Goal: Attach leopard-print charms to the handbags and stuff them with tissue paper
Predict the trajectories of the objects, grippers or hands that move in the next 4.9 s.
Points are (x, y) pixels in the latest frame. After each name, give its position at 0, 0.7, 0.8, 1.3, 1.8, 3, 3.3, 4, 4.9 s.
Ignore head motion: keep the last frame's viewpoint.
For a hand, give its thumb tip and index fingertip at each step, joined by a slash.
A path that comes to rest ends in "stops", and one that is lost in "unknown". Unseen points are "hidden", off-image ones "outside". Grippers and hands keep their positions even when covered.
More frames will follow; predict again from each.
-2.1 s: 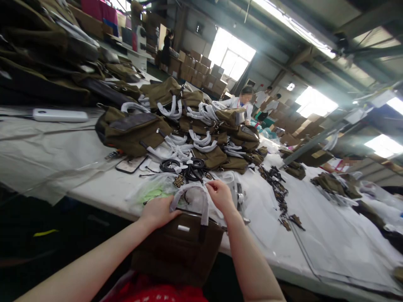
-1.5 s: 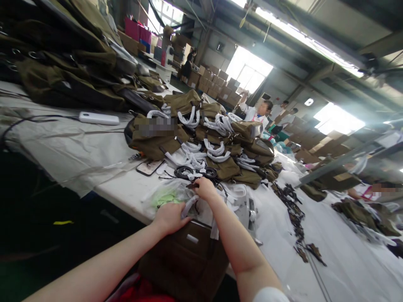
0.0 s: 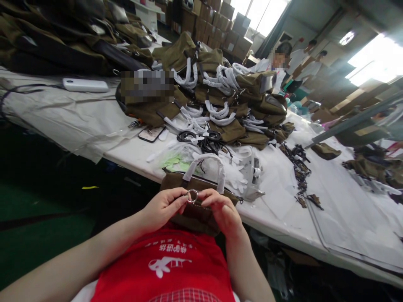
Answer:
olive handbag with white-wrapped handles: (198, 197) (198, 197) (198, 197) (199, 206) (203, 202) (198, 203) (198, 207) (199, 198) (194, 200)
leopard-print charm with ring and cord: (193, 198) (196, 198) (199, 198) (217, 210) (218, 201) (216, 195) (216, 196) hidden hidden
left hand: (190, 198)/(188, 207) (191, 200)/(196, 199) (193, 203)/(199, 199) (218, 189)/(217, 185) (228, 185)/(222, 185) (218, 185)/(214, 186) (217, 182)/(213, 183) (219, 202)/(226, 189) (226, 198)/(227, 185)
right hand: (219, 201)/(206, 204) (199, 198)/(194, 206) (204, 197)/(197, 206) (220, 209)/(219, 219) (219, 201)/(220, 205) (224, 191)/(218, 196) (221, 195)/(215, 195) (240, 204)/(241, 198) (245, 202)/(243, 202)

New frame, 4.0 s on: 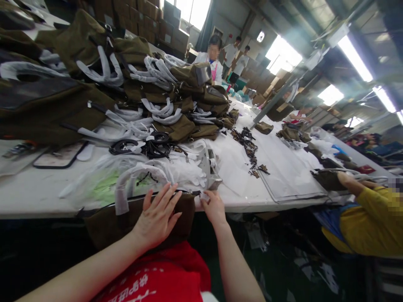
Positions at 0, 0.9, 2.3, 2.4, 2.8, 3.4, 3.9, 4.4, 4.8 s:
olive handbag with white-wrapped handles: (139, 221) (142, 222) (139, 230) stops
leopard-print charm with ring and cord: hidden hidden (169, 218) (169, 218) (173, 217) (162, 226) (161, 225) (162, 225) (166, 223)
left hand: (175, 210)/(180, 193) (186, 201)/(185, 187) (164, 233)/(160, 245) (164, 222)/(163, 226) (171, 212)/(168, 213) (170, 216)/(170, 215) (169, 216)/(170, 215) (169, 217)/(169, 215) (168, 211)/(169, 215)
right hand: (203, 200)/(202, 194) (207, 196)/(205, 197) (170, 234)/(165, 235) (174, 227)/(171, 230) (179, 212)/(176, 215) (184, 216)/(178, 217) (182, 217)/(176, 219) (180, 215)/(174, 217) (177, 213)/(171, 215)

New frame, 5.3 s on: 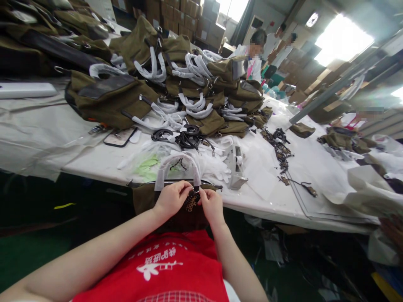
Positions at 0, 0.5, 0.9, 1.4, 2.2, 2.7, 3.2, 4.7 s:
leopard-print charm with ring and cord: (192, 202) (192, 201) (194, 199) (197, 197) (199, 195) (198, 201) stops
left hand: (192, 188)/(192, 191) (189, 188)/(189, 191) (187, 193)/(191, 196) (194, 192)/(197, 182) (197, 186)/(196, 189) (197, 195)/(198, 198) (196, 198)/(197, 203) (193, 193)/(195, 195)
right hand: (201, 190)/(198, 196) (198, 190)/(197, 195) (201, 189)/(202, 195) (201, 189)/(199, 191) (202, 189)/(203, 190) (204, 197)/(199, 195) (199, 200)/(199, 188) (204, 199)/(201, 188)

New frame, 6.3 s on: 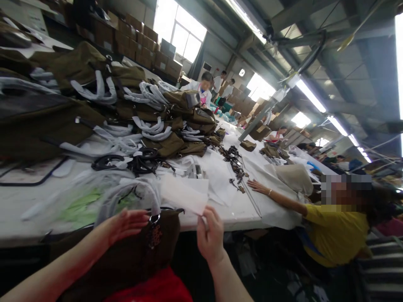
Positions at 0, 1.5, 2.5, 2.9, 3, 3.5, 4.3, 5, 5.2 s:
leopard-print charm with ring and cord: (155, 234) (154, 236) (155, 242) (146, 237) (146, 238) hidden hidden hidden hidden
white tissue paper sheet: (184, 194) (142, 275) (143, 273) (137, 279) (134, 281) (108, 278) (91, 300) (109, 270) (109, 274)
left hand: (130, 207)/(147, 215) (146, 228)/(152, 227) (155, 228)/(155, 224) (153, 237)/(154, 226) (153, 236)/(154, 226) (145, 234)/(151, 228) (148, 234)/(147, 227) (145, 233)/(144, 232) (145, 233)/(145, 232)
right hand: (202, 218)/(196, 215) (155, 238)/(158, 231) (158, 227)/(162, 232) (153, 225)/(150, 232) (153, 224)/(149, 232) (158, 226)/(157, 237) (146, 223)/(146, 236) (199, 189)/(201, 189) (203, 186)/(202, 193)

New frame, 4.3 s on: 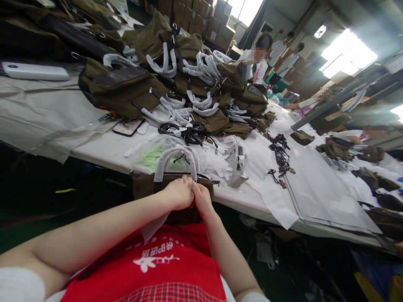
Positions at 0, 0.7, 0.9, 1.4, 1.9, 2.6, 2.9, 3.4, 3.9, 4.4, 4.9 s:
leopard-print charm with ring and cord: hidden hidden hidden hidden hidden (162, 210) (165, 206) (174, 200) (174, 199) (167, 201) (168, 198)
white tissue paper sheet: (159, 220) (169, 206) (168, 209) (169, 208) (168, 211) (166, 215) (164, 210) (174, 202) (174, 199) (165, 204) (163, 205)
left hand: (194, 193)/(192, 187) (193, 191)/(191, 190) (193, 191)/(190, 190) (193, 192)/(190, 191) (193, 190)/(188, 191) (189, 188)/(186, 197) (174, 202)/(172, 202) (170, 202)/(176, 189) (164, 212)/(177, 198) (177, 196)/(176, 203) (176, 197)/(173, 204)
right hand: (193, 184)/(192, 194) (242, 169)/(242, 170) (245, 168)/(241, 174) (237, 186)/(236, 192) (190, 184)/(194, 196) (189, 191)/(189, 196) (181, 199)/(174, 207) (174, 192)/(175, 205) (178, 190)/(173, 204) (174, 189)/(163, 194) (247, 171)/(246, 175)

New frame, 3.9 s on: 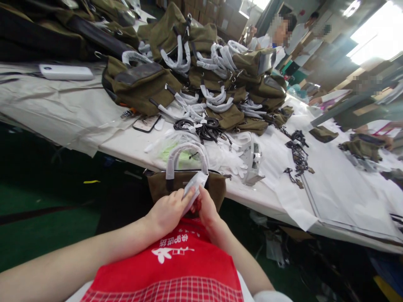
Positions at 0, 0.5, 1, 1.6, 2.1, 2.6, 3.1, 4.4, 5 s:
leopard-print charm with ring and cord: (192, 194) (186, 196) (187, 192) (187, 193) (187, 192) (185, 193) (182, 192) (184, 197) (188, 196)
white tissue paper sheet: (192, 194) (184, 198) (182, 198) (184, 198) (185, 196) (182, 198) (180, 195) (179, 202) (186, 199)
left hand: (183, 205)/(194, 192) (196, 192)/(194, 197) (194, 192)/(190, 198) (196, 193)/(191, 198) (195, 197)/(193, 200) (192, 195)/(191, 202) (175, 213)/(175, 190) (174, 208)/(176, 211) (180, 215)/(178, 216)
right hand: (196, 185)/(191, 198) (192, 184)/(181, 189) (264, 169)/(262, 173) (254, 185)/(254, 188) (187, 192)/(191, 197) (193, 196)/(192, 199) (184, 204)/(179, 201) (263, 176)/(261, 179) (178, 210)/(179, 218)

